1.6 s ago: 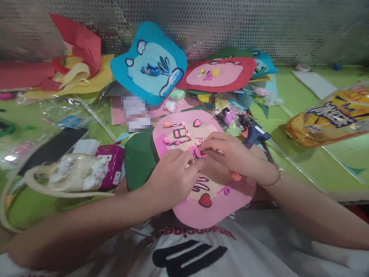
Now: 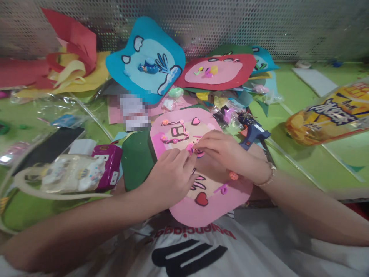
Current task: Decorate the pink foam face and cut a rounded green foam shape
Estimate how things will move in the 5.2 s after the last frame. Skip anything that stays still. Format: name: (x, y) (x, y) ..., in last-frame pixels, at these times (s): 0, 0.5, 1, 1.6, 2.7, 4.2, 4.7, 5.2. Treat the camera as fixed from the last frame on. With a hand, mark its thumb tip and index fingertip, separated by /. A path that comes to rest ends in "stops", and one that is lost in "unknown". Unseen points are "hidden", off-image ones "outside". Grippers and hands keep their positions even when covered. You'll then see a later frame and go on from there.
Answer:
thin pink clay strip: (193, 148) (193, 147) (193, 146) (194, 146) (194, 146) (196, 146) (200, 137) (200, 137)
left hand: (195, 174)/(196, 161) (196, 174)/(196, 155) stops
right hand: (202, 149)/(192, 152) (202, 147)/(194, 150) (206, 147)/(194, 151) (210, 147)/(197, 148) (214, 149)/(198, 150) (214, 159)/(202, 159) (217, 156)/(204, 154) (216, 158)/(201, 152)

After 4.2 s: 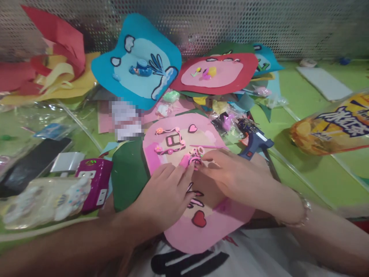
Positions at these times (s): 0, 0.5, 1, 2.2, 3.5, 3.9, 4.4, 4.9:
thin pink clay strip: (193, 158) (198, 148) (198, 147) (196, 150) (206, 143) (201, 146) (203, 158) (203, 166)
left hand: (193, 191)/(194, 167) (194, 192)/(193, 165) (194, 191)/(194, 164) (193, 189)/(197, 166) (195, 192)/(195, 160) (197, 196)/(193, 159) (198, 196)/(190, 157) (198, 197)/(196, 167)
right hand: (213, 174)/(199, 173) (215, 171)/(202, 166) (215, 173)/(198, 165) (215, 169)/(201, 165) (218, 153)/(213, 150) (217, 158)/(207, 153) (216, 163)/(206, 160) (216, 169)/(206, 167)

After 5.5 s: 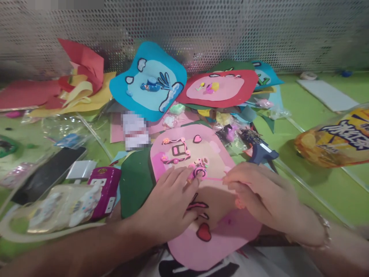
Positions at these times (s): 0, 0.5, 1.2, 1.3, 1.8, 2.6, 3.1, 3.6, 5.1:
thin pink clay strip: (213, 179) (213, 170) (214, 181) (215, 181) (205, 164) stops
left hand: (199, 207)/(200, 182) (202, 206)/(203, 177) (199, 206)/(202, 177) (198, 205)/(202, 176) (203, 207)/(202, 176) (201, 207)/(202, 176) stops
right hand: (235, 185)/(223, 186) (229, 172)/(222, 173) (227, 188)/(217, 190) (228, 191)/(218, 194) (221, 171)/(210, 170) (223, 170)/(211, 174) (222, 171)/(215, 176) (225, 172)/(214, 174) (225, 172)/(215, 176)

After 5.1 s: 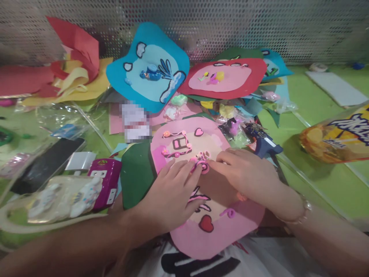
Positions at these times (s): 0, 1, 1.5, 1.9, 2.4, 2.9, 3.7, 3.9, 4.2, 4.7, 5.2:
thin pink clay strip: (205, 160) (205, 160) (232, 165) (233, 166) (232, 165) (230, 165) (230, 167) (217, 178) (228, 169) (231, 162) (225, 164)
left hand: (205, 199)/(201, 167) (205, 199)/(202, 167) (203, 198)/(208, 170) (204, 200)/(209, 172) (205, 202)/(208, 175) (205, 204)/(208, 176) (203, 201)/(207, 169) stops

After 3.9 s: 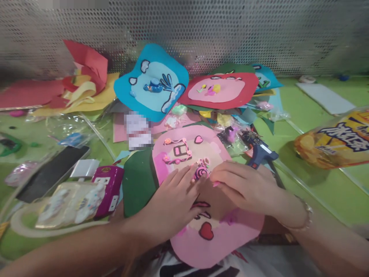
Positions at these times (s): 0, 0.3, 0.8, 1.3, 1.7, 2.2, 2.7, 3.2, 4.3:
thin pink clay strip: (217, 183) (227, 175) (229, 168) (224, 170) (224, 171) (206, 167) stops
right hand: (220, 182)/(212, 184) (220, 173)/(216, 178) (226, 172)/(216, 172) (223, 172)/(210, 173) (225, 172)/(211, 172) (230, 173)/(208, 167) (222, 172)/(220, 175) (224, 172)/(221, 176) (226, 173)/(222, 176)

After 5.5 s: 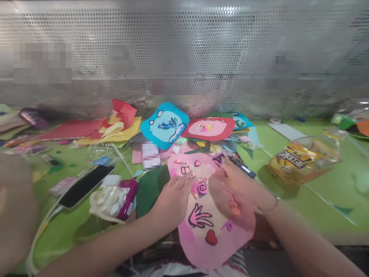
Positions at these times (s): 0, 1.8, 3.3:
decorated pink foam face: (210, 206) (213, 147) (213, 147)
rounded dark green foam sheet: (152, 190) (187, 193) (221, 189)
thin pink clay strip: (202, 185) (209, 149) (209, 149)
left hand: (186, 191)/(197, 179) (155, 200)/(155, 187) unknown
right hand: (226, 171)/(225, 178) (217, 176)/(204, 168) (210, 180)/(206, 180)

